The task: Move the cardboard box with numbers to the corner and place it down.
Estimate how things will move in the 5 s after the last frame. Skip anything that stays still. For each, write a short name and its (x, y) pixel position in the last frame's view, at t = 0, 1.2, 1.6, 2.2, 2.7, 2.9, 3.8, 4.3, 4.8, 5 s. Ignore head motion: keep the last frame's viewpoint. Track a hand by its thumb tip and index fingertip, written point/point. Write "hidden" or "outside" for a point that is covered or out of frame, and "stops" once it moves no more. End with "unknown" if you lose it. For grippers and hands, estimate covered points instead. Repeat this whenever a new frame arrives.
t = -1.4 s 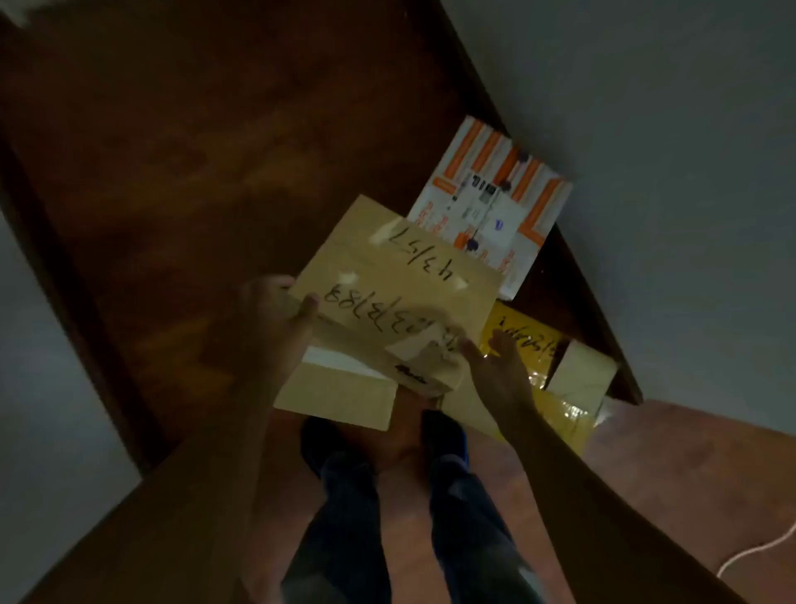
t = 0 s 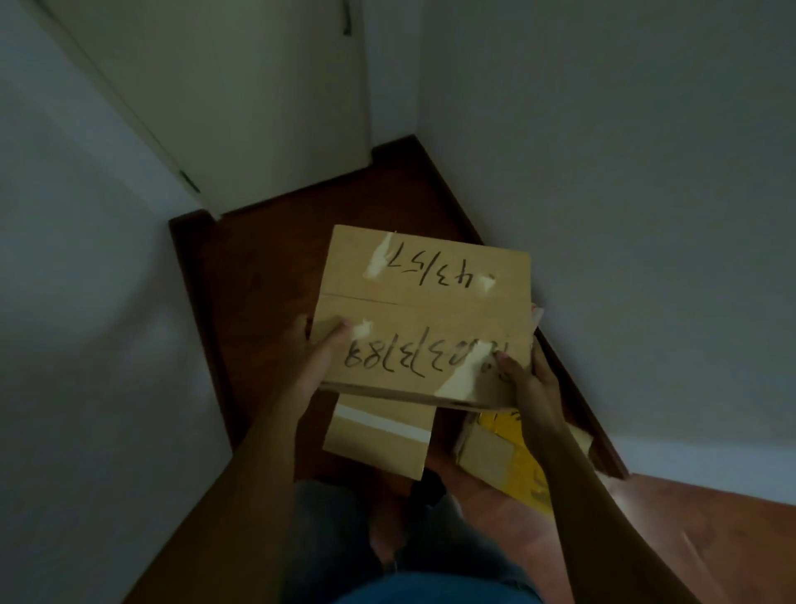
cardboard box with handwritten numbers: (423, 314) (305, 222) (267, 197) (255, 225) (256, 261) (251, 270) (250, 272) (231, 271) (216, 250) (216, 250)
left hand: (349, 319)/(326, 313) (147, 156)/(147, 157) (158, 133)/(147, 148) (192, 159)/(196, 188) (221, 223)/(212, 228) (227, 237)/(220, 247) (260, 246)/(224, 255) (240, 245)/(209, 252) (216, 242)/(214, 253) (235, 268)/(236, 279)
right hand: (500, 353)/(514, 327) (263, 140)/(272, 116) (243, 75)/(237, 55) (193, 88)/(178, 85) (202, 170)/(193, 173) (212, 192)/(204, 196) (249, 221)/(218, 213) (234, 217)/(202, 211) (209, 225)/(204, 229) (222, 251)/(217, 257)

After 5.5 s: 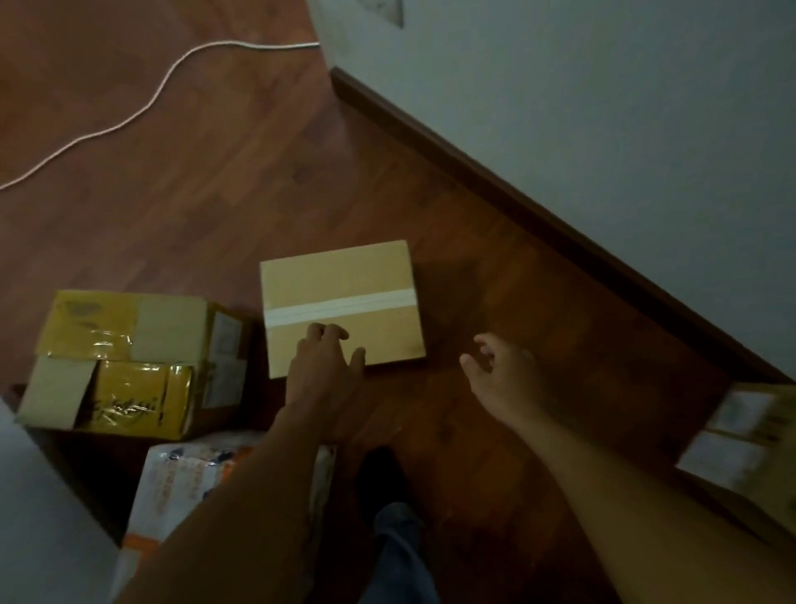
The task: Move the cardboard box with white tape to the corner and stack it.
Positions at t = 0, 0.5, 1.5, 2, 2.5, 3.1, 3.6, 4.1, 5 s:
cardboard box with white tape: (342, 308) (354, 312) (533, 322) (788, 419) outside outside outside outside outside
left hand: (362, 348)/(344, 333) (293, 337)/(257, 325) (515, 325)/(486, 284) outside/(779, 364) outside outside outside outside (453, 475)/(431, 448)
right hand: (463, 352)/(474, 332) (378, 328)/(412, 317) (629, 362)/(690, 353) outside outside outside outside outside (543, 479)/(542, 431)

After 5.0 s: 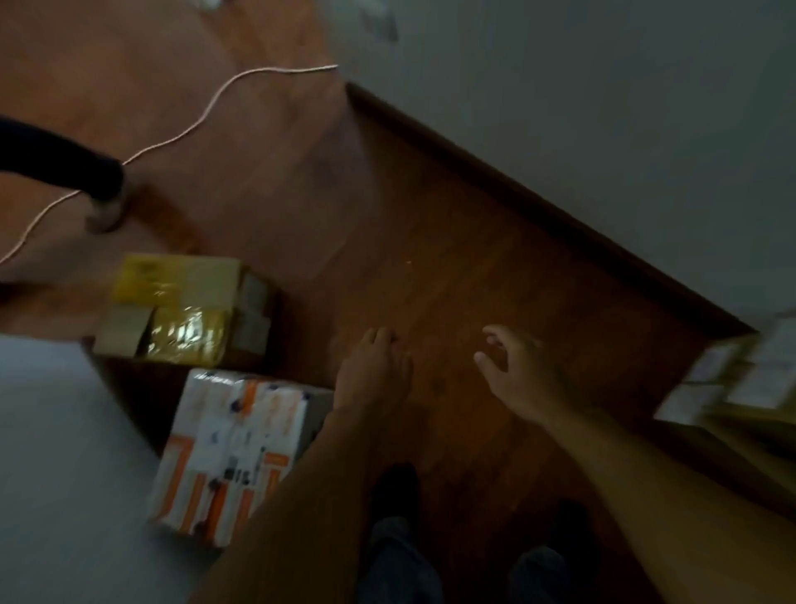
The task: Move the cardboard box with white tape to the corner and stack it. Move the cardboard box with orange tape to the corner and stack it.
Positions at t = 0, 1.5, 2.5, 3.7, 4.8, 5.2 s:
white box with orange tape: (236, 455) (222, 447) (567, 363) (652, 370) (703, 310) (680, 356)
left hand: (411, 349)/(397, 336) (219, 473)/(209, 487) (505, 381)/(494, 331) (591, 435)/(602, 356) (613, 356)/(633, 305) (447, 300)/(453, 267)
right hand: (477, 349)/(482, 322) (284, 413)/(307, 382) (608, 413)/(635, 397) (634, 461)/(694, 407) (674, 369)/(696, 352) (511, 302)/(519, 288)

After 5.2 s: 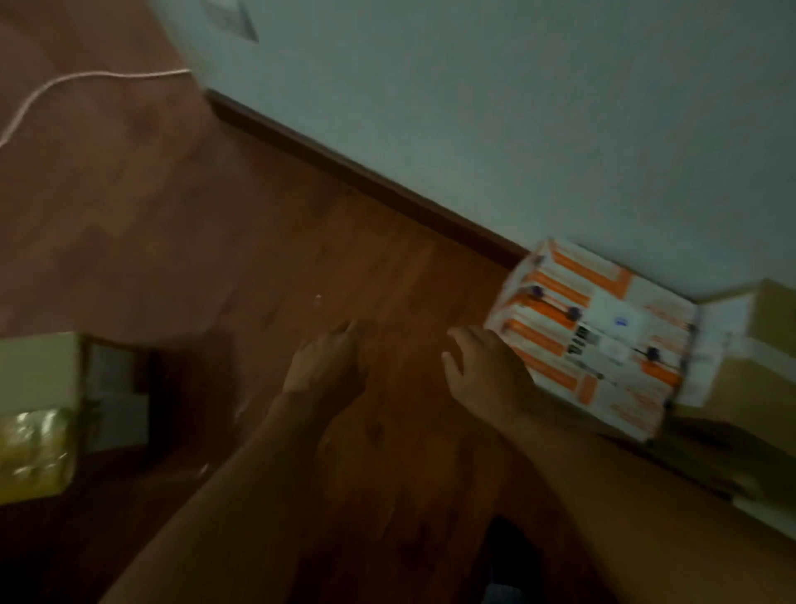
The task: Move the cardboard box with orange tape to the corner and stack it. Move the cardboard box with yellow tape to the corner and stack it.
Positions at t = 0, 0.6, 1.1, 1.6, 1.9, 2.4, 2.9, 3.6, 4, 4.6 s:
cardboard box with yellow tape: (62, 411) (62, 411) (82, 396) (98, 397) (169, 364) (274, 364) (358, 276) (595, 295) (594, 316) (619, 304)
left hand: (370, 360)/(371, 315) outside outside outside outside (142, 415)/(126, 343) (243, 325)/(220, 230) (557, 328)/(577, 239) (563, 362)/(589, 263) (599, 350)/(609, 249)
right hand: (445, 352)/(451, 330) (45, 434)/(76, 384) (14, 498)/(36, 403) (20, 469)/(68, 376) (109, 455)/(154, 354) (245, 429)/(295, 354) (377, 358)/(431, 271) (713, 420)/(787, 332) (707, 447)/outside (694, 399)/outside

